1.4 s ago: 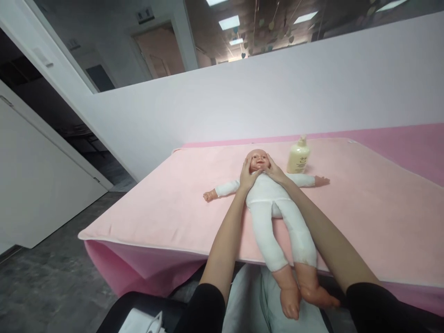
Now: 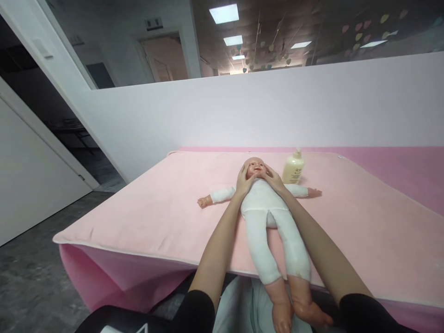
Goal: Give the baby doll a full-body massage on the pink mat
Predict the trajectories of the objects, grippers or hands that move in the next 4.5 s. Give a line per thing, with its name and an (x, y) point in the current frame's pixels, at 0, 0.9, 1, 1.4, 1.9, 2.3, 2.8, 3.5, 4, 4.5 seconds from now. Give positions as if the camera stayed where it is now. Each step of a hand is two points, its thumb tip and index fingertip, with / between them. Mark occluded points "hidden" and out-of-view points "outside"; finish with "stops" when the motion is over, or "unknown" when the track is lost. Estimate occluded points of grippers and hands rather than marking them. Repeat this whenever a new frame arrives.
left hand: (255, 172)/(250, 163) (285, 153)/(301, 154) (281, 150)/(301, 151) (282, 146)/(301, 153) (277, 157)/(286, 166) (268, 202)/(273, 192) (255, 190)/(254, 181) (246, 190)/(247, 184) (261, 200)/(270, 199) (265, 198)/(267, 187)
right hand: (261, 170)/(262, 163) (313, 148)/(307, 142) (305, 149)/(298, 145) (304, 145)/(296, 141) (300, 150)/(296, 145) (295, 143)/(287, 139) (253, 185)/(250, 189) (263, 191)/(261, 183) (274, 186)/(270, 181) (274, 190)/(268, 190)

